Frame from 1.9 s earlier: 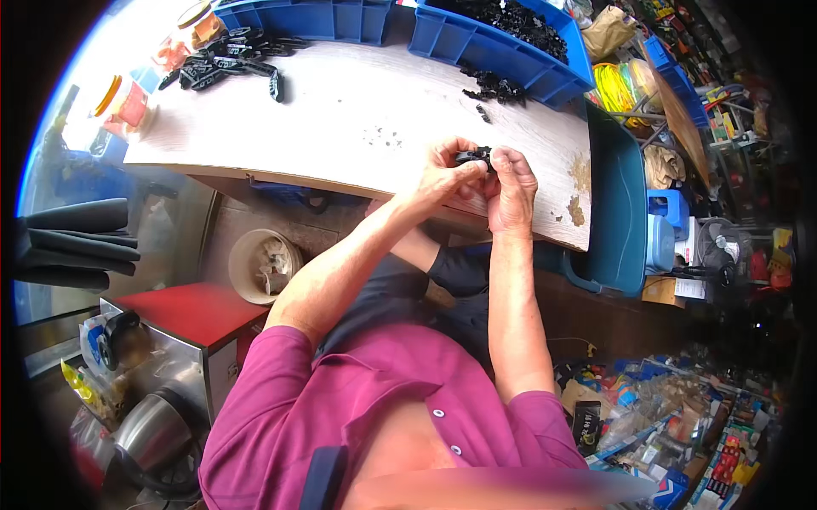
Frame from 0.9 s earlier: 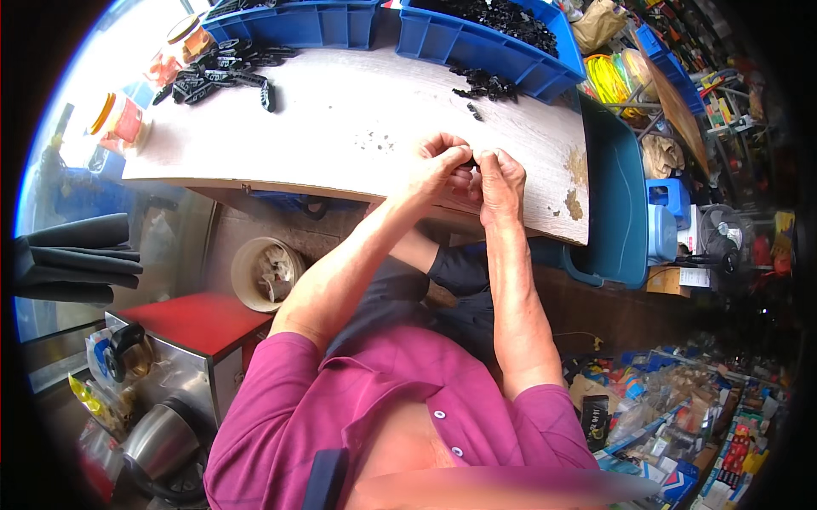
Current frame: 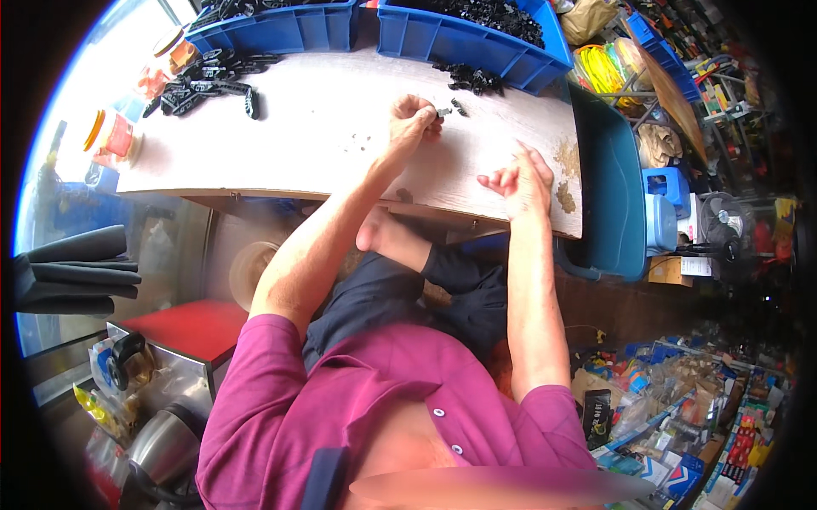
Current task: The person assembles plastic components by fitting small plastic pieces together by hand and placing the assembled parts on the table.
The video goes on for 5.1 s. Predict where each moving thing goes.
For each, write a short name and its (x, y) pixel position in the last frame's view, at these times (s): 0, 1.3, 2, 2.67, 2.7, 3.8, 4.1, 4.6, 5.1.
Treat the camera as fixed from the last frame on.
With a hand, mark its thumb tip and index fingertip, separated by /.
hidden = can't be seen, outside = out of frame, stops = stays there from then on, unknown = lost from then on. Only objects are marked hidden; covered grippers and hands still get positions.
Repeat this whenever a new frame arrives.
long black plastic clip body: (251, 103) (319, 112) (386, 148) (441, 154) (441, 156) (445, 154) (444, 159) (534, 154) hidden
small black plastic insert: (443, 112) (468, 145) (469, 148) (462, 143) (460, 144) hidden hidden hidden hidden
small black plastic insert: (458, 107) (458, 107) (458, 107) (458, 107) (458, 107) (458, 107) (458, 107) (458, 110) (453, 131)
left hand: (435, 107)/(433, 111) (324, 120)/(319, 115) (382, 153)/(377, 140) (442, 162)/(439, 151) (445, 164)/(443, 153) (439, 147)/(437, 148) (435, 148)/(437, 152) (450, 109)/(453, 100) (457, 132)/(458, 127)
right hand: (516, 146)/(513, 145) (484, 145)/(481, 143) (485, 147)/(483, 149) (476, 145)/(475, 142) (475, 147)/(474, 144) (465, 143)/(462, 148) (457, 148)/(453, 164) (555, 154)/(538, 166) (498, 135)/(495, 148)

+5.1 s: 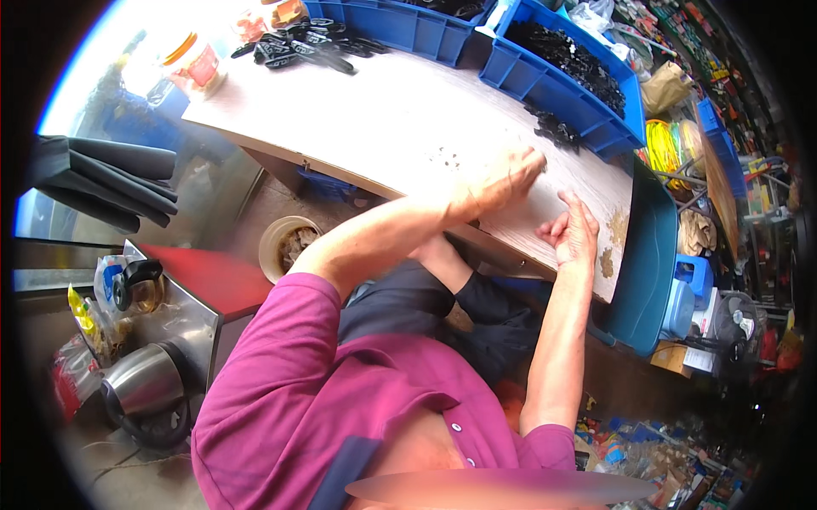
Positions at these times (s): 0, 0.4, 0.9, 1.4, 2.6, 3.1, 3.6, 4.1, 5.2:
long black plastic clip body: (336, 62) (336, 62) (336, 62) hidden (430, 99) (489, 165) (514, 190) (525, 197) hidden
small black plastic insert: (530, 174) (522, 191) (533, 184) (527, 197) (535, 194) (540, 186) (529, 190) hidden hidden
left hand: (533, 176)/(535, 173) (543, 198)/(539, 183) (523, 179)/(523, 182) (346, 79)/(352, 56) (430, 110)/(425, 100) (492, 171)/(492, 157) (525, 203)/(527, 195) (526, 183)/(525, 190) (521, 196)/(522, 195)
right hand: (567, 191)/(561, 202) (555, 196)/(551, 204) (535, 198)/(537, 191) (540, 199)/(539, 200) (547, 198)/(544, 199) (553, 192)/(548, 189) (540, 193)/(539, 193) (541, 190)/(540, 191) (617, 239)/(603, 236)

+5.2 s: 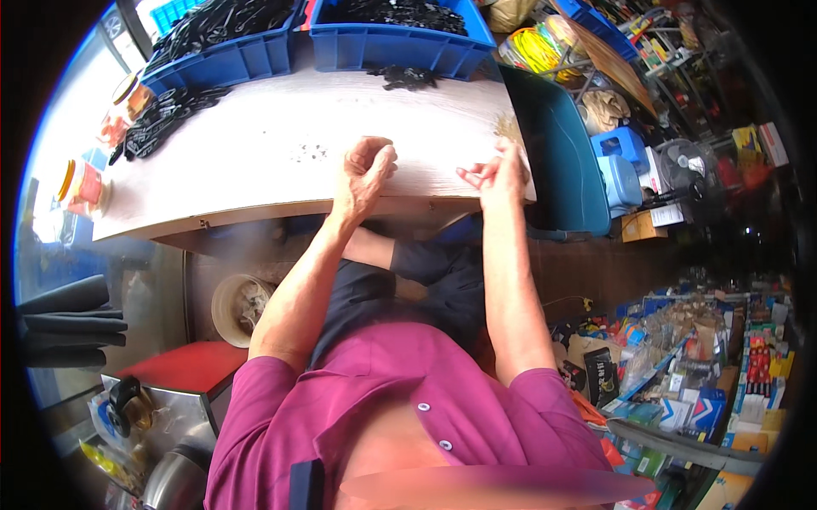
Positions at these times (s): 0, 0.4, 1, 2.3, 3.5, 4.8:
long black plastic clip body: hidden hidden hidden (278, 114) (285, 111) (317, 123)
long black plastic clip body: hidden hidden hidden hidden (271, 112) (293, 114)
small black plastic insert: hidden hidden hidden hidden (393, 88) (396, 106)
left hand: (391, 149)/(393, 147) (388, 151)/(389, 148) (258, 132)/(244, 117) (270, 135)/(261, 103) (293, 125)/(282, 107) (318, 146)/(326, 129)
right hand: (508, 139)/(495, 144) (470, 150)/(466, 154) (479, 146)/(476, 159) (486, 148)/(486, 158) (399, 90)/(403, 82) (399, 112)/(403, 113)

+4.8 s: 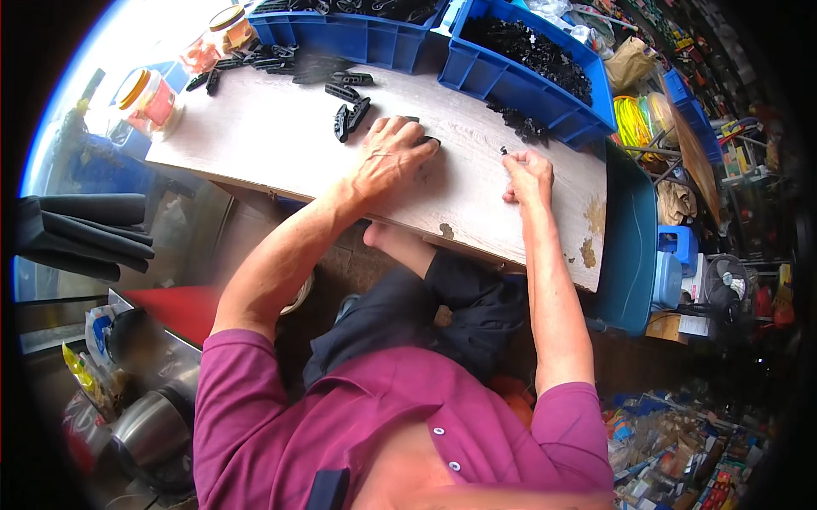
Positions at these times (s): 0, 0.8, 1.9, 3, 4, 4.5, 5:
long black plastic clip body: (426, 140) (434, 147) hidden (477, 187) (489, 195) (504, 193) (547, 190)
small black plastic insert: (504, 150) (475, 186) (481, 180) (491, 183) hidden hidden hidden
left hand: (419, 163)/(434, 151) (473, 180)/(471, 182) (441, 174)/(439, 160) (493, 196)/(491, 187) (491, 174)/(490, 167) (480, 115)/(488, 104) (466, 129)/(469, 121)
right hand: (506, 158)/(508, 160) (474, 192)/(480, 190) (494, 187)/(495, 181) (503, 188)/(502, 186) (504, 184)/(502, 200) (526, 192)/(520, 204) (564, 195)/(552, 206)

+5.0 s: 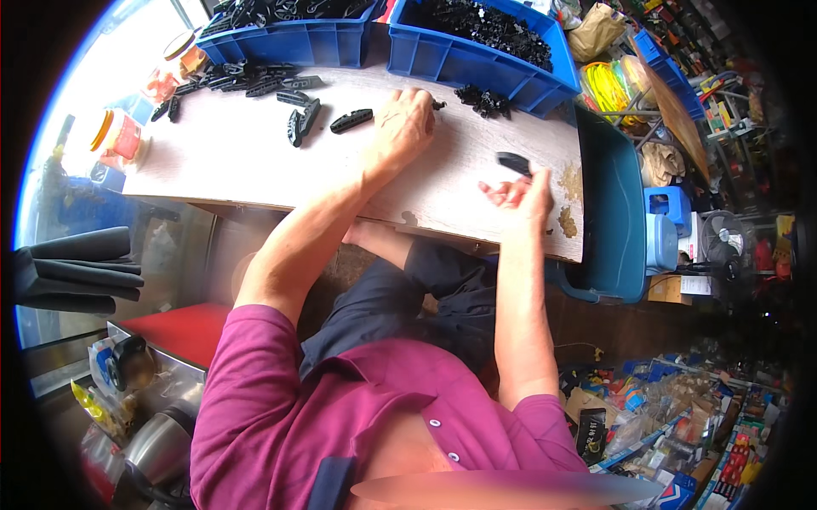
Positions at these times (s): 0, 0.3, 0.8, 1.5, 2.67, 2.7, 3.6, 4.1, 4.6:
long black plastic clip body: (514, 163) (584, 160) hidden hidden hidden hidden hidden hidden hidden
long black plastic clip body: (352, 120) (352, 120) (352, 120) hidden (405, 157) (408, 159) (446, 174) (458, 174) (457, 176)
small black plastic insert: hidden (454, 139) (468, 176) (466, 175) (472, 168) (473, 167) (464, 171) hidden hidden
left hand: (425, 113)/(427, 105) (443, 140)/(443, 138) (465, 166)/(465, 170) (373, 104)/(357, 93) (405, 169)/(397, 154) (408, 170)/(400, 157) (460, 185)/(461, 172) (456, 165)/(456, 168) (452, 153)/(444, 149)
right hand: (535, 166)/(523, 179) (554, 166)/(544, 166) (476, 160)/(474, 169) (480, 172)/(480, 172) (487, 167)/(484, 168) (487, 167)/(485, 167) (476, 172)/(478, 170) (474, 165)/(472, 170) (476, 167)/(472, 182)

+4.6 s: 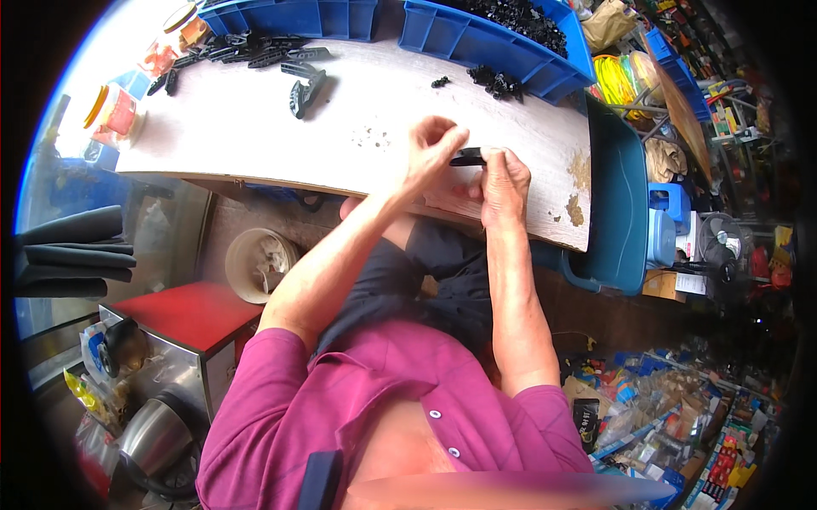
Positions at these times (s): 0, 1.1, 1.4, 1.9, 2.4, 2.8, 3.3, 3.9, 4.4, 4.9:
long black plastic clip body: (313, 87) (313, 87) (313, 87) (319, 79) (342, 97) (358, 94) (459, 150) (466, 151) (481, 154) (604, 176)
small black plastic insert: (440, 82) (485, 148) (482, 141) (484, 150) (487, 151) (496, 147) (473, 144) hidden hidden hidden
left hand: (463, 133)/(454, 128) (482, 147)/(481, 152) (473, 143)/(475, 147) (317, 85)/(303, 79) (340, 99)/(330, 83) (366, 102)/(355, 86) (477, 159)/(473, 146) (458, 142)/(460, 143) (473, 130)/(472, 129) (471, 96)/(476, 86)
right hand: (486, 148)/(481, 163) (496, 142)/(492, 143) (494, 145)/(492, 141) (500, 150)/(499, 149) (502, 149)/(502, 150) (509, 148)/(506, 147) (489, 146)/(489, 143) (476, 143)/(473, 156) (505, 148)/(498, 169) (606, 182)/(592, 183)

